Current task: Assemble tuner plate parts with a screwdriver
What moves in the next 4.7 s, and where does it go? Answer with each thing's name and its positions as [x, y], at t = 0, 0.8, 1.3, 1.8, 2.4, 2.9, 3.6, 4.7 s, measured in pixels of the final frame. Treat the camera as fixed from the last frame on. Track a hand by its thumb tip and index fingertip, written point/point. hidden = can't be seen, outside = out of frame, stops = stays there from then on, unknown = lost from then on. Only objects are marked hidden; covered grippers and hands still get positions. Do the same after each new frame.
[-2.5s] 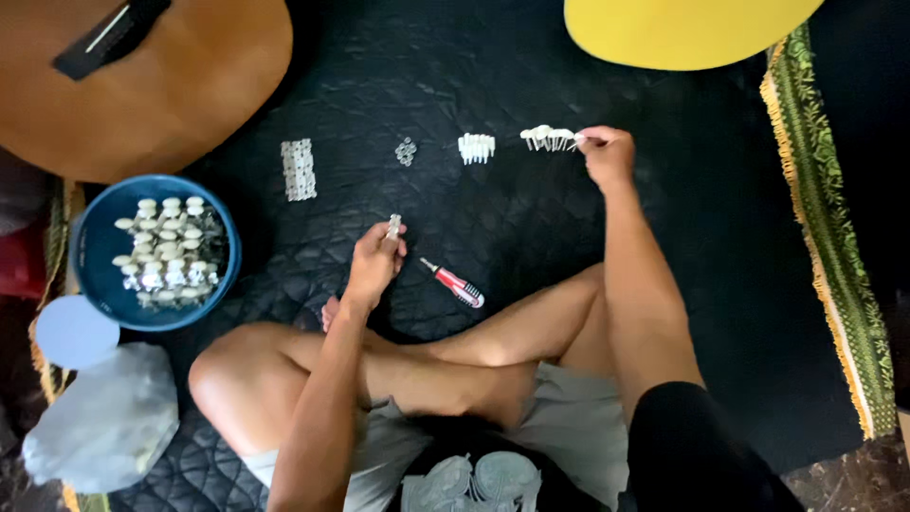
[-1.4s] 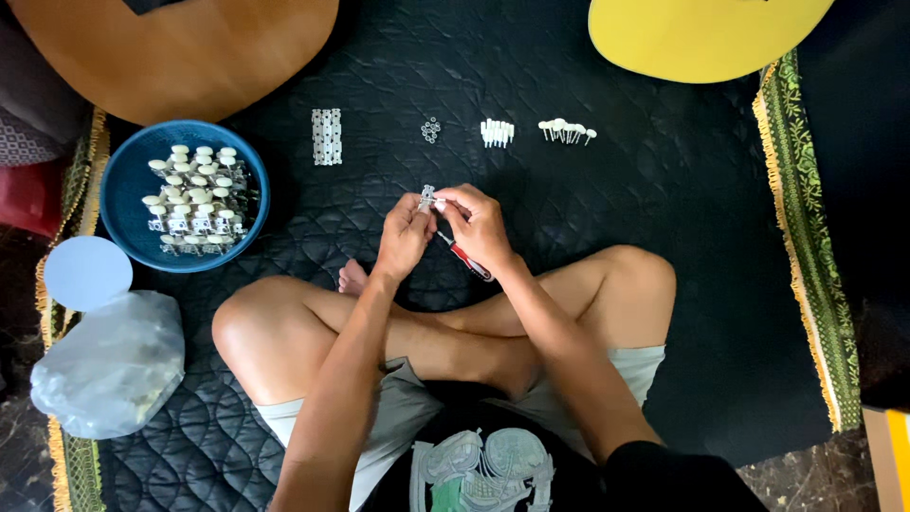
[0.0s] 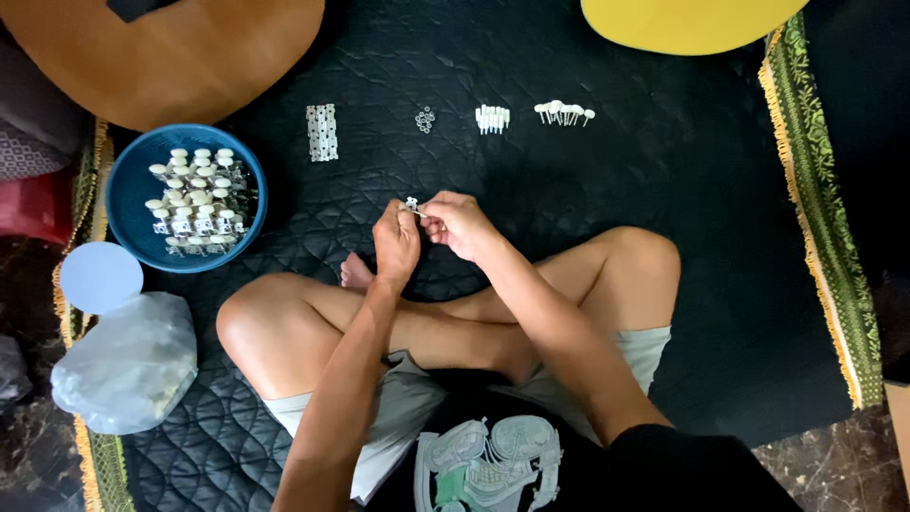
metal tuner plate: [411, 206] [402, 202] [405, 203] [410, 183] [419, 185] [424, 193] [412, 181] [405, 184]
tuning key with cream knob: [421, 210] [414, 212] [416, 211] [423, 184] [432, 189] [434, 199] [426, 185] [415, 183]
white string post: [508, 118] [508, 118] [508, 118] [502, 121] [464, 168] hidden hidden hidden
small metal gear: hidden hidden hidden hidden hidden hidden [436, 117] [405, 174]
left hand: [400, 209]/[410, 219] [392, 204]/[406, 218] [396, 202]/[406, 214] [413, 192]/[420, 191] [419, 193]/[428, 194] [422, 200]/[433, 203] [410, 192]/[419, 180] [403, 193]/[406, 179]
right hand: [420, 211]/[420, 210] [414, 210]/[414, 221] [421, 205]/[414, 217] [502, 132]/[504, 106] [469, 171]/[470, 152] [428, 197]/[425, 186] [439, 115]/[435, 110] [413, 180]/[407, 174]

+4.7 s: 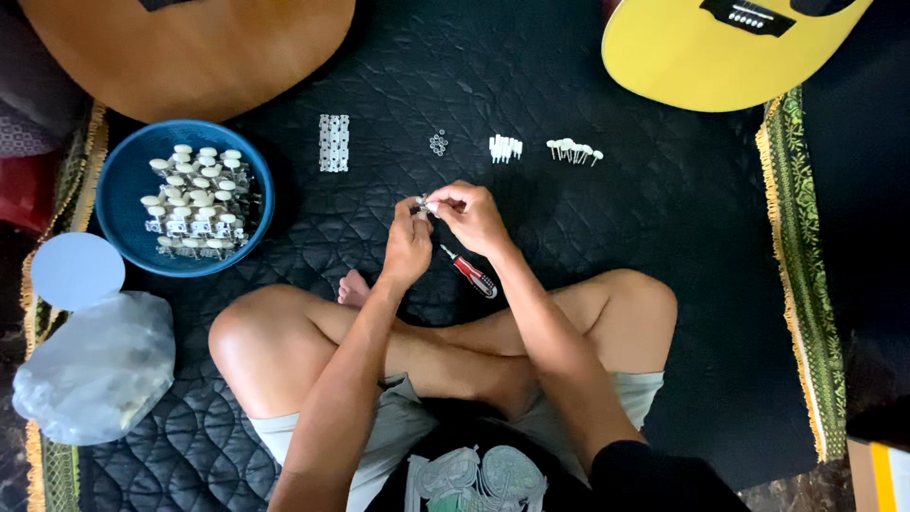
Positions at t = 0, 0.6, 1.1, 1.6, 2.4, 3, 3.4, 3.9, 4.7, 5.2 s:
metal tuner plate: [421, 206] [422, 213] [425, 217] [430, 214] [428, 216] [430, 217] [434, 218] [433, 217] [439, 217] [441, 217]
tuning key with cream knob: [431, 206] [433, 213] [438, 217] stops
red and white screwdriver: [471, 273] [471, 273] [471, 273] [465, 267] [465, 243] [465, 240] [470, 246] stops
small metal gear: [425, 199] [427, 207] [426, 210] [433, 208] [431, 212] [433, 216] [437, 218] [436, 217] [442, 219] [444, 219]
left hand: [417, 215]/[422, 201] [426, 225]/[422, 206] [424, 222]/[436, 220] [424, 227]/[429, 218] [422, 226]/[423, 216] [425, 232]/[411, 202] [430, 231]/[414, 198] [429, 233]/[412, 196] [428, 228]/[420, 195] [428, 228]/[420, 198]
right hand: [432, 205]/[427, 198] [432, 214]/[429, 205] [429, 217]/[425, 208] [461, 284]/[469, 261] [463, 253]/[465, 235] [468, 250]/[465, 236] [469, 254]/[467, 242] [468, 253]/[476, 240] [469, 267]/[482, 250] [486, 252]/[473, 243]

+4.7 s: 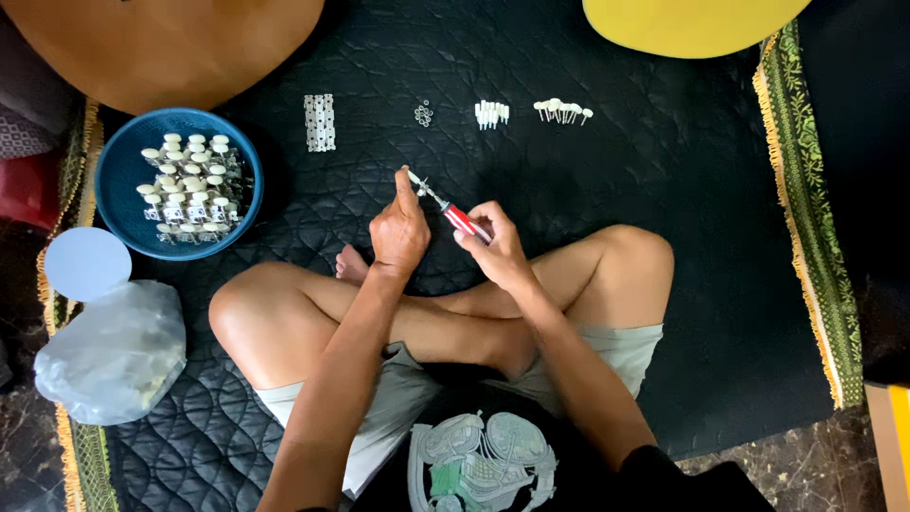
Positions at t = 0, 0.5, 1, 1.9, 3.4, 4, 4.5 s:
right hand: [458, 235]/[471, 218] [476, 220]/[463, 212] [463, 233]/[470, 215] [465, 227]/[470, 217] [476, 218]/[460, 227] [477, 216]/[463, 229] [468, 230]/[474, 213]

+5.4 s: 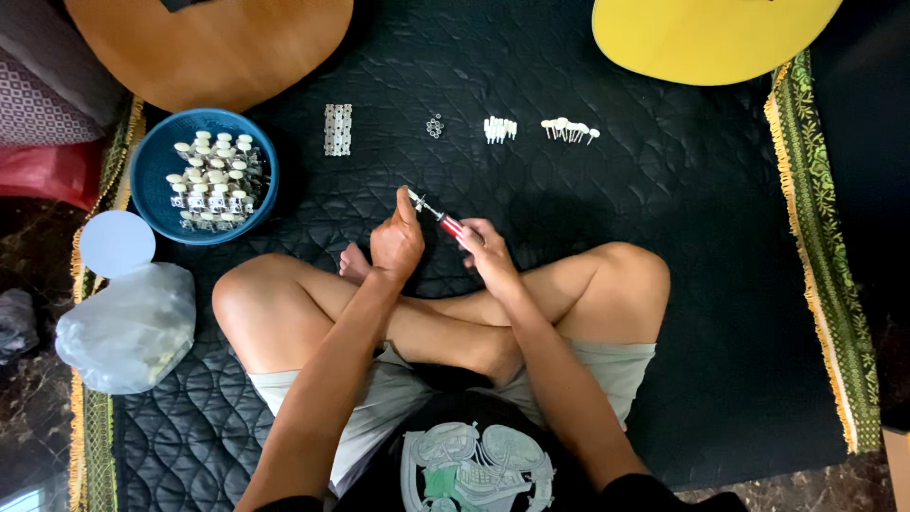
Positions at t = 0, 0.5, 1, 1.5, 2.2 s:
metal tuner plate: [419, 202] [420, 203] [420, 203] [420, 203] [399, 194]
small metal gear: [422, 203] [423, 205] [423, 204] [423, 205] [401, 190]

